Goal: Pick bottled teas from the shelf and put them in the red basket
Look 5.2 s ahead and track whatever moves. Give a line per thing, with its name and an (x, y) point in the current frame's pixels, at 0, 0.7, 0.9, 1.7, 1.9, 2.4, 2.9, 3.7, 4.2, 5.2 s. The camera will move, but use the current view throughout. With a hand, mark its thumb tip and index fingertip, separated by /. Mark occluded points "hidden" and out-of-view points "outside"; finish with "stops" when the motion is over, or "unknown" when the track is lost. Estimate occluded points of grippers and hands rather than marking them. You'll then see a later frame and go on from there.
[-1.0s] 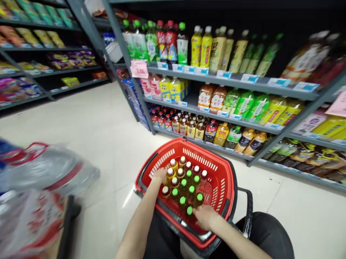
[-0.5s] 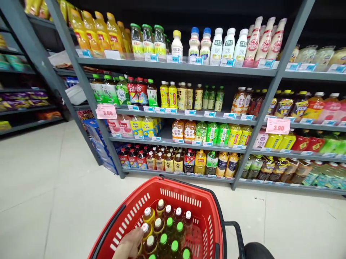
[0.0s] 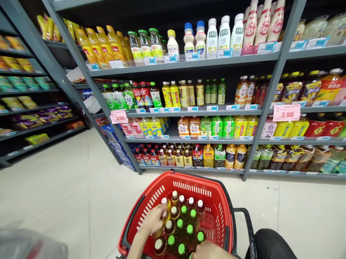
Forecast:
pale yellow-label tea bottle with black characters: hidden (178, 223) (180, 207) (176, 216) (176, 218) (176, 220) (175, 220) (175, 219) (176, 214) (176, 217)
left hand: (158, 223)/(164, 217) (167, 215)/(167, 207) (168, 199)/(171, 190) (168, 199)/(166, 198) (160, 198)/(165, 200) stops
right hand: outside (177, 241)/(180, 216) (179, 232)/(181, 217) (178, 243)/(185, 213) (179, 242)/(184, 217) (180, 243)/(184, 218) (179, 243)/(184, 218) (179, 243)/(184, 219) (182, 234)/(189, 214) (194, 208)/(189, 222)

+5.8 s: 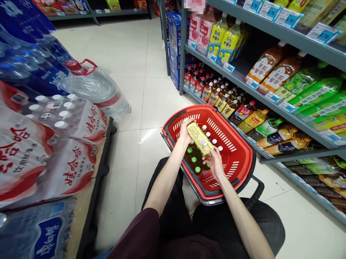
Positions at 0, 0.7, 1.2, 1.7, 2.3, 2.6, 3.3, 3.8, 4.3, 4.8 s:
pale yellow-label tea bottle with black characters: (200, 139) (200, 141) (201, 142) (201, 145) (200, 145) (200, 144) (205, 139) (203, 142) (207, 142) (206, 142)
left hand: (194, 119)/(192, 121) (193, 121)/(193, 122) (195, 123)/(195, 123) (201, 126)/(200, 127) (196, 123)/(196, 125) (195, 125)/(196, 125) (195, 119)/(197, 120) (192, 119)/(195, 118) (195, 122)/(197, 116) (194, 121)/(195, 114)
right hand: (211, 149)/(209, 145) (204, 155)/(211, 147) (208, 158)/(206, 151) (202, 165)/(197, 164) (206, 163)/(197, 161) (209, 163)/(199, 159) (205, 155)/(218, 151) (213, 157)/(215, 152) (225, 151)/(215, 151) (223, 151)/(212, 151)

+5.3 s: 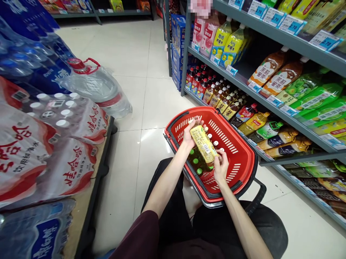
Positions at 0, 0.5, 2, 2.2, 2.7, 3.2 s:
pale yellow-label tea bottle with black characters: (204, 144) (202, 142) (212, 151) (213, 151) (210, 151) (236, 138)
left hand: (196, 119)/(196, 114) (193, 119)/(195, 118) (211, 132)/(213, 133) (189, 130)/(189, 129) (181, 129)/(178, 132) unknown
right hand: (215, 156)/(215, 152) (202, 160)/(215, 151) (207, 153)/(214, 147) (208, 151)/(216, 146) (202, 154)/(212, 145) (228, 139)/(241, 136)

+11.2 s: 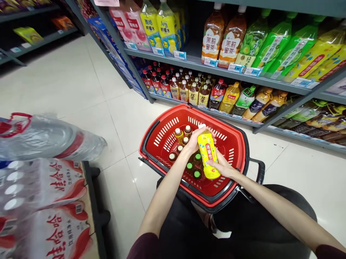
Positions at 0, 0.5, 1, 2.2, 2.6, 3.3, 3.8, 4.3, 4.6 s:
left hand: (208, 129)/(211, 133) (208, 128)/(208, 132) (206, 131)/(204, 133) (206, 130)/(204, 133) (206, 130)/(203, 133) (203, 131)/(201, 132) (204, 130)/(204, 129) (206, 129)/(207, 125) (206, 129)/(207, 125)
right hand: (206, 161)/(205, 148) (200, 160)/(205, 148) (200, 162)/(206, 149) (205, 150)/(204, 153) (204, 157)/(203, 152) (207, 157)/(201, 153) (210, 146)/(201, 157) (217, 140)/(202, 155) (216, 140)/(201, 154)

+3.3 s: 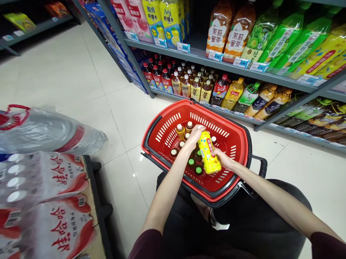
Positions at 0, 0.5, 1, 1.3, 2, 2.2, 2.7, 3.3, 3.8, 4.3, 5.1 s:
bright yellow drink bottle with red logo and white cap: (209, 151) (213, 149) (216, 149) (215, 148) (209, 145) (210, 145) (209, 146) (209, 146) (209, 145) (209, 147) (216, 149)
left hand: (206, 127)/(204, 128) (208, 126)/(207, 126) (210, 125)/(211, 122) (210, 125)/(210, 122) (210, 125)/(205, 119) (212, 127)/(208, 120) (211, 125)/(206, 122) (211, 124)/(206, 122) (208, 122)/(204, 121) (208, 122)/(202, 121) (214, 127)/(209, 126)
right hand: (210, 153)/(203, 149) (213, 142)/(204, 153) (220, 137)/(205, 151) (219, 137)/(204, 151) (203, 154)/(206, 146) (204, 155)/(209, 145) (203, 156)/(205, 149) (203, 156)/(206, 148) (204, 153)/(212, 144) (207, 154)/(209, 143) (211, 156)/(214, 147)

